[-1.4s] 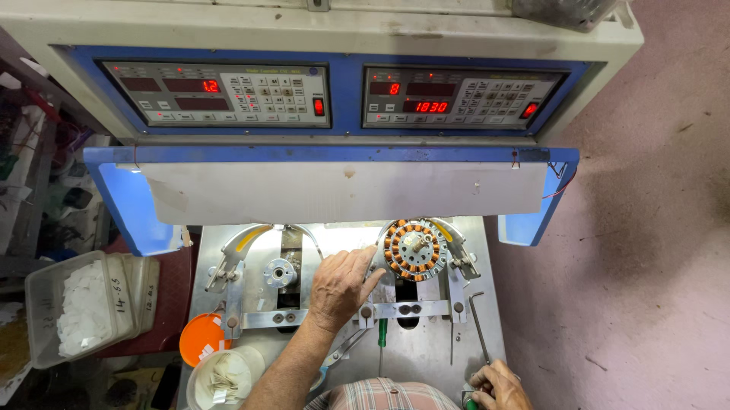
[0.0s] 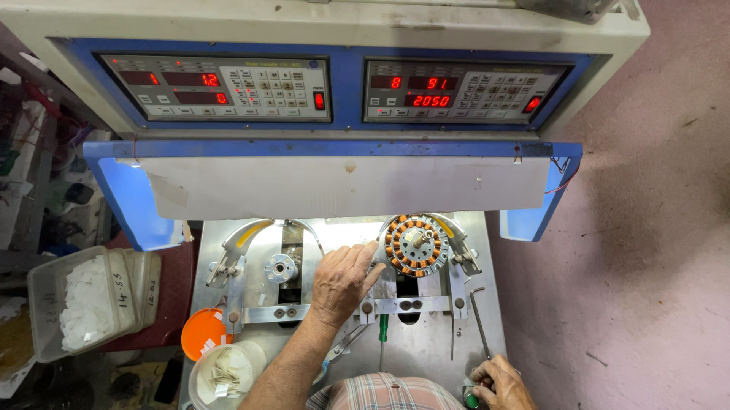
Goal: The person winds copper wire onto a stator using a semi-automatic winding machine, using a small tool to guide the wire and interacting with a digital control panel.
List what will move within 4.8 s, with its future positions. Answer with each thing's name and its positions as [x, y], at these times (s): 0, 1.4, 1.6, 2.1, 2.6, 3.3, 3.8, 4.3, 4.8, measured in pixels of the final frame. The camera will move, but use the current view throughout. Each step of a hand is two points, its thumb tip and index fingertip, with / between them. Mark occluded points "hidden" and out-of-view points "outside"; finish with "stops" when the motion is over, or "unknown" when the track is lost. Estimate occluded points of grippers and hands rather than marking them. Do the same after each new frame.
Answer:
left hand: [383, 269]/[372, 243] [382, 271]/[372, 245] [382, 271]/[374, 245] [383, 271]/[372, 243] [383, 271]/[373, 245] [374, 286]/[373, 248] stops

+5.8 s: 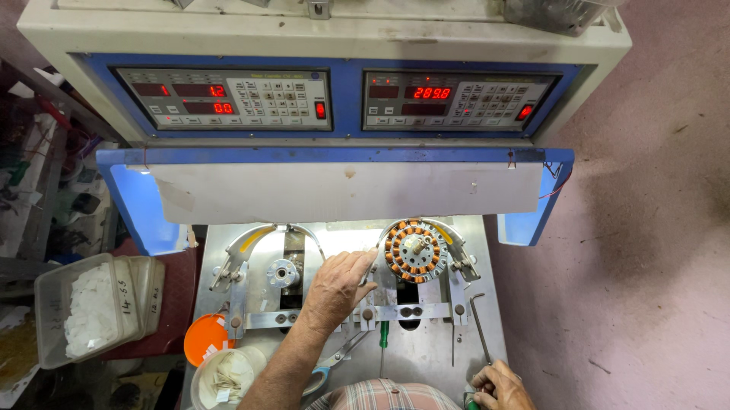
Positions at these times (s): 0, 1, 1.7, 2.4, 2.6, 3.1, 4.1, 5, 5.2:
right hand: [477, 395]/[476, 384] [477, 396]/[475, 385] [476, 396]/[476, 384] [476, 396]/[476, 385] [477, 396]/[476, 384] [477, 397]/[476, 385] [476, 397]/[476, 385] [473, 274]/[483, 254] [455, 241]/[457, 226]

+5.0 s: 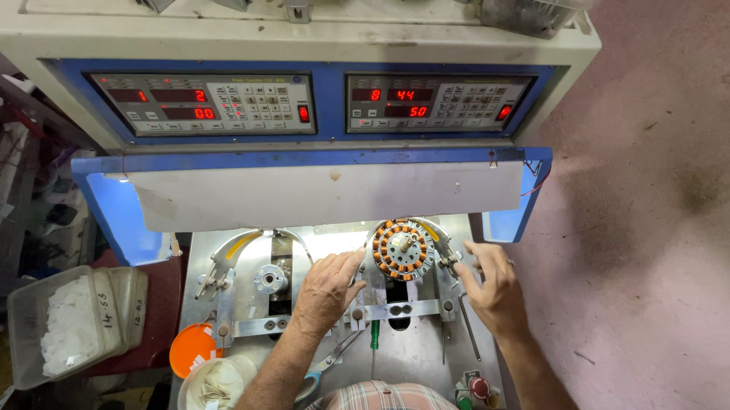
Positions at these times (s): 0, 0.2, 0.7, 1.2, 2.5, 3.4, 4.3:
left hand: [362, 286]/[360, 251] [363, 286]/[360, 251] [362, 285]/[360, 251] [365, 284]/[360, 250] [370, 287]/[370, 256] [375, 290]/[372, 258] [376, 295]/[371, 256]
right hand: [459, 270]/[467, 250] [440, 239]/[441, 224] [443, 241]/[445, 229] [450, 252]/[451, 238] [471, 389]/[475, 383] stops

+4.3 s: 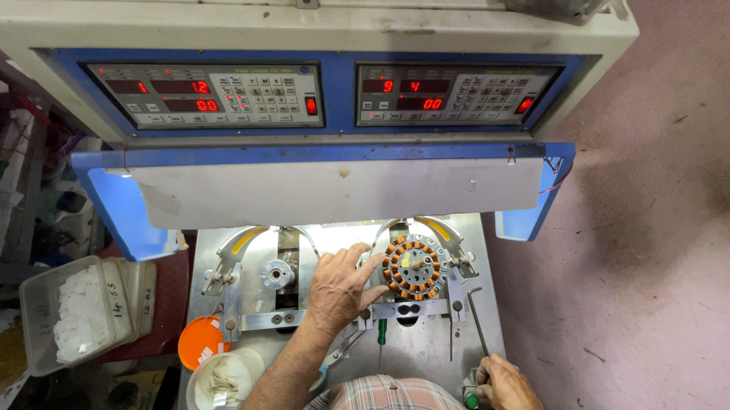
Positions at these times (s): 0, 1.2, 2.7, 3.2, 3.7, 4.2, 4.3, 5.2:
round stator with copper coils: [414, 266] [414, 266] [414, 266] [414, 266] [418, 246] [412, 257] stops
left hand: [385, 293]/[381, 254] [388, 295]/[383, 256] [425, 313]/[379, 262] [439, 294]/[381, 259] [439, 281]/[380, 253] stops
right hand: [479, 389]/[484, 381] [480, 390]/[485, 382] [442, 181]/[432, 181] [440, 209]/[434, 204] [436, 210]/[429, 205] [441, 179]/[437, 174] [440, 173]/[437, 168] [435, 172]/[431, 168]

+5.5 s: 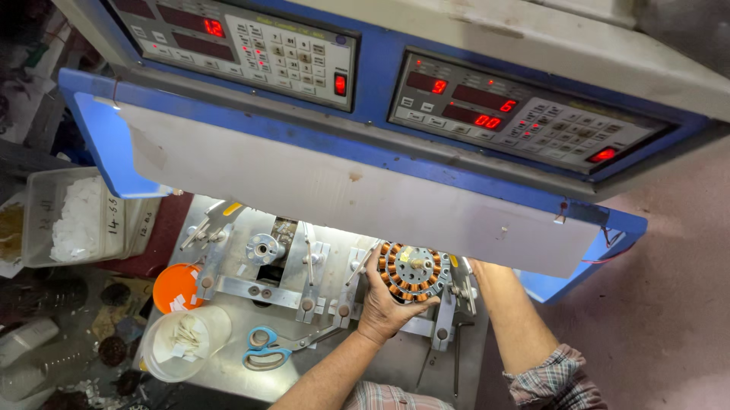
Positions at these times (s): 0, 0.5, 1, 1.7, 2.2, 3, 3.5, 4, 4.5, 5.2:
left hand: [436, 305]/[381, 246] [412, 315]/[379, 251] [363, 341]/[365, 295] [380, 265]/[379, 246] [381, 263]/[381, 248] [377, 258]/[380, 245] [371, 256]/[379, 243] [373, 256]/[378, 245] [373, 260]/[378, 248] [372, 268]/[378, 255]
right hand: [468, 195]/[463, 187] [452, 389]/[455, 381] [424, 409]/[434, 394] [419, 407]/[448, 375] [424, 406]/[433, 393] [469, 308]/[473, 299] [466, 290]/[471, 283] [463, 289]/[471, 273] [464, 279]/[470, 285] [461, 278]/[467, 289]

